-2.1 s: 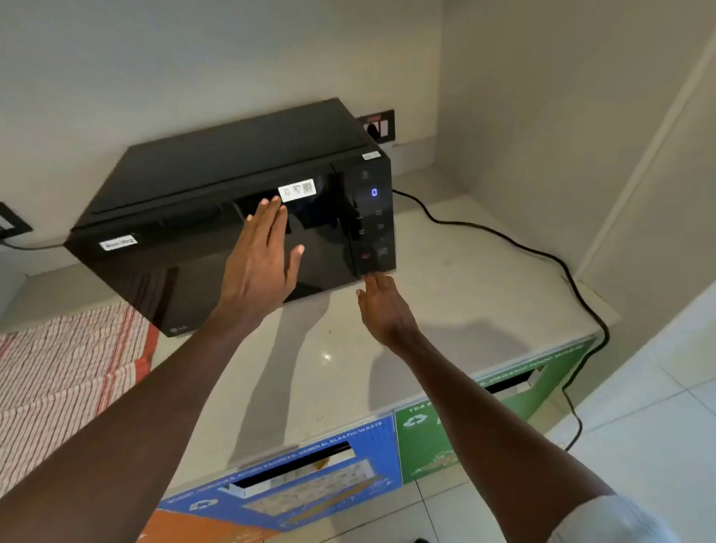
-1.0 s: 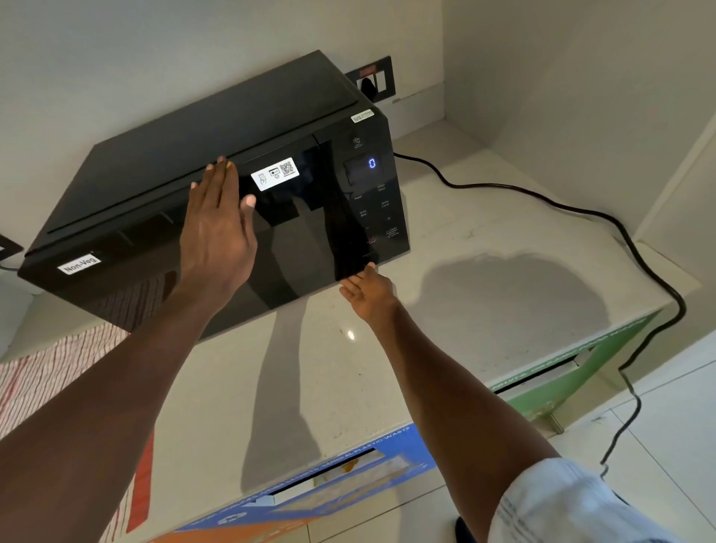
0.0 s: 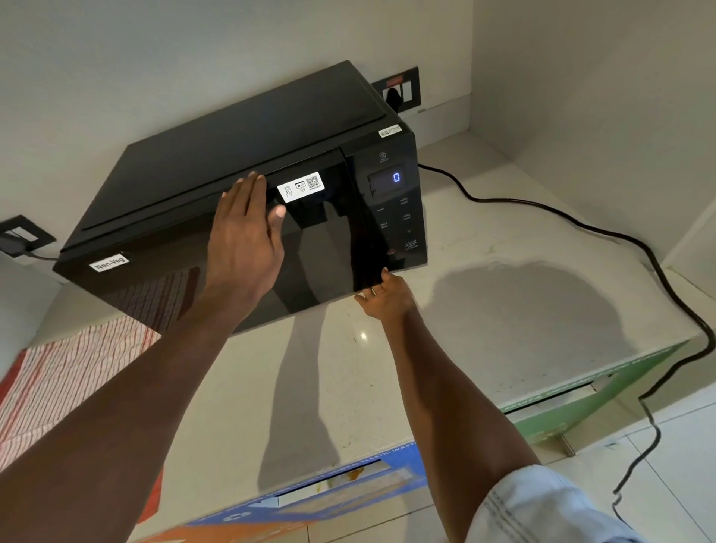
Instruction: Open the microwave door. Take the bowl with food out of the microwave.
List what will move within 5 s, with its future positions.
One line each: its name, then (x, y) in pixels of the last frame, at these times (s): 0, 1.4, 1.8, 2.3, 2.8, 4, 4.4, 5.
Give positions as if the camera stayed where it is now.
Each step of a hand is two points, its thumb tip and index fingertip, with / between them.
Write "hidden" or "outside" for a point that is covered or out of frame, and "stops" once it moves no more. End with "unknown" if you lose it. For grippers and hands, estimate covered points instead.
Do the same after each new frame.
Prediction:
black microwave door: (233, 251) (239, 327) (223, 383) (185, 422) (123, 453) (45, 499) (66, 476) (65, 463)
left hand: (277, 208)/(255, 178) (215, 298)/(224, 265) (144, 375)/(162, 324) (91, 454)/(91, 392) outside outside outside (210, 303)/(218, 302)
right hand: (397, 316)/(376, 285) (372, 388)/(370, 388) (360, 464)/(349, 471) (320, 528)/(305, 532) outside (308, 387)/(296, 390) (305, 291)/(299, 292) (279, 244)/(282, 254)

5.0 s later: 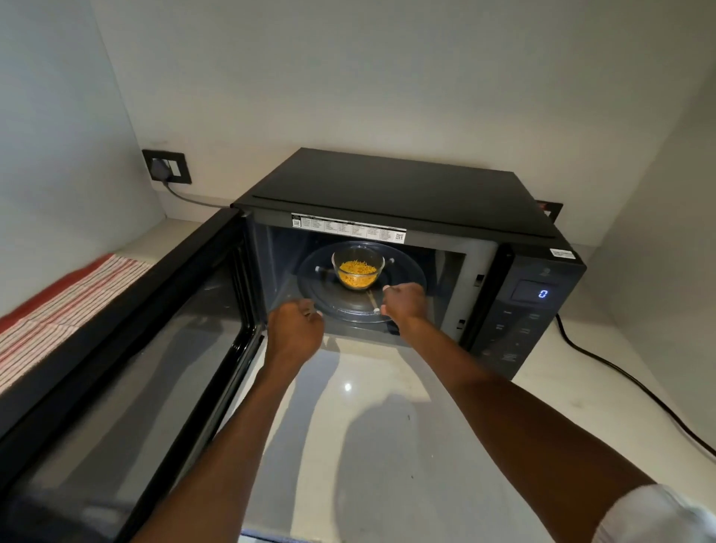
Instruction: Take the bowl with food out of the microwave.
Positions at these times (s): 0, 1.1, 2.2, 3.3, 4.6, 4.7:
glass bowl of yellow food: (358, 270) (356, 269) (354, 297) (264, 222) outside outside
left hand: (311, 309)/(315, 312) (339, 258)/(341, 271) (331, 285)/(326, 304) (198, 197)/(191, 209) outside outside
right hand: (386, 289)/(381, 299) (377, 260)/(377, 274) (378, 290)/(382, 309) (320, 201)/(327, 232) (65, 238)/(53, 240) (66, 255)/(59, 259)

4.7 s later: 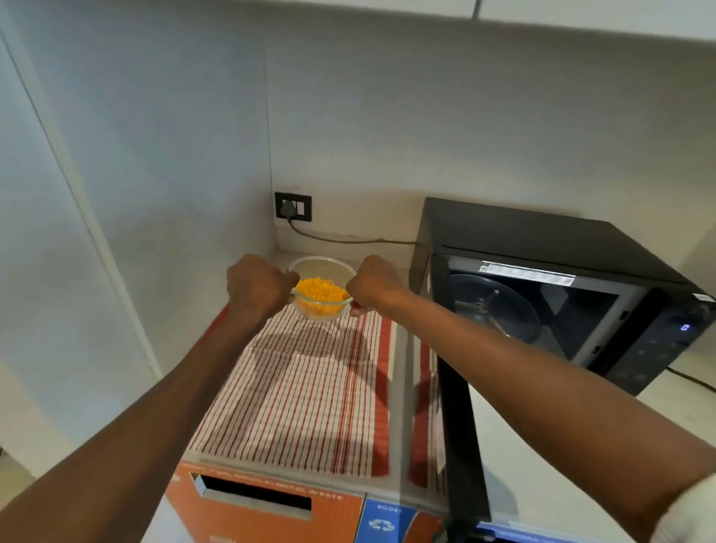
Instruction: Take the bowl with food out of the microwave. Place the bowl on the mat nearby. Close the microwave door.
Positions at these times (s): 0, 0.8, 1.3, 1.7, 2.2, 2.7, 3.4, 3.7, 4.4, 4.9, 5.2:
black microwave door: (447, 392) (447, 392) (447, 392) (447, 392) (447, 392) (447, 392) (444, 407) (460, 410) (511, 394) (521, 360) (513, 347)
glass bowl of yellow food: (321, 290) (291, 348) (286, 355) stops
left hand: (296, 272)/(286, 287) (265, 349)/(265, 362) (258, 354)/(254, 367) (254, 355)/(251, 368) (266, 317)/(267, 309) (367, 302)/(378, 287) (449, 354)/(470, 338) (470, 363)/(490, 346) (558, 359)/(572, 342) (564, 331)/(581, 317) (566, 313)/(580, 301)
right hand: (354, 296)/(355, 299) (312, 349)/(314, 349) (311, 354)/(310, 354) (310, 354)/(312, 355) (318, 324)/(323, 329) (383, 300)/(384, 302) (433, 399)/(454, 399) (470, 420)/(489, 419) (622, 412)/(621, 405) (661, 366)/(656, 347) (656, 340)/(652, 326)

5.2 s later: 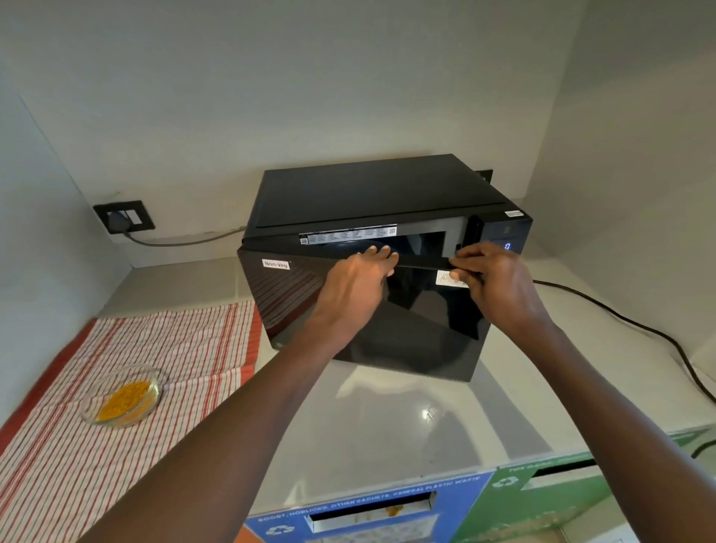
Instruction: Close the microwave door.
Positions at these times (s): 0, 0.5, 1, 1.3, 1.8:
black microwave door: (360, 312) (361, 298) (354, 291) (351, 290) (349, 286)
left hand: (374, 270)/(391, 253) (377, 256)/(389, 239) (377, 250)/(387, 227) (380, 252)/(386, 227) (377, 250)/(383, 223)
right hand: (458, 274)/(455, 260) (457, 250)/(453, 236) (460, 243)/(447, 226) stops

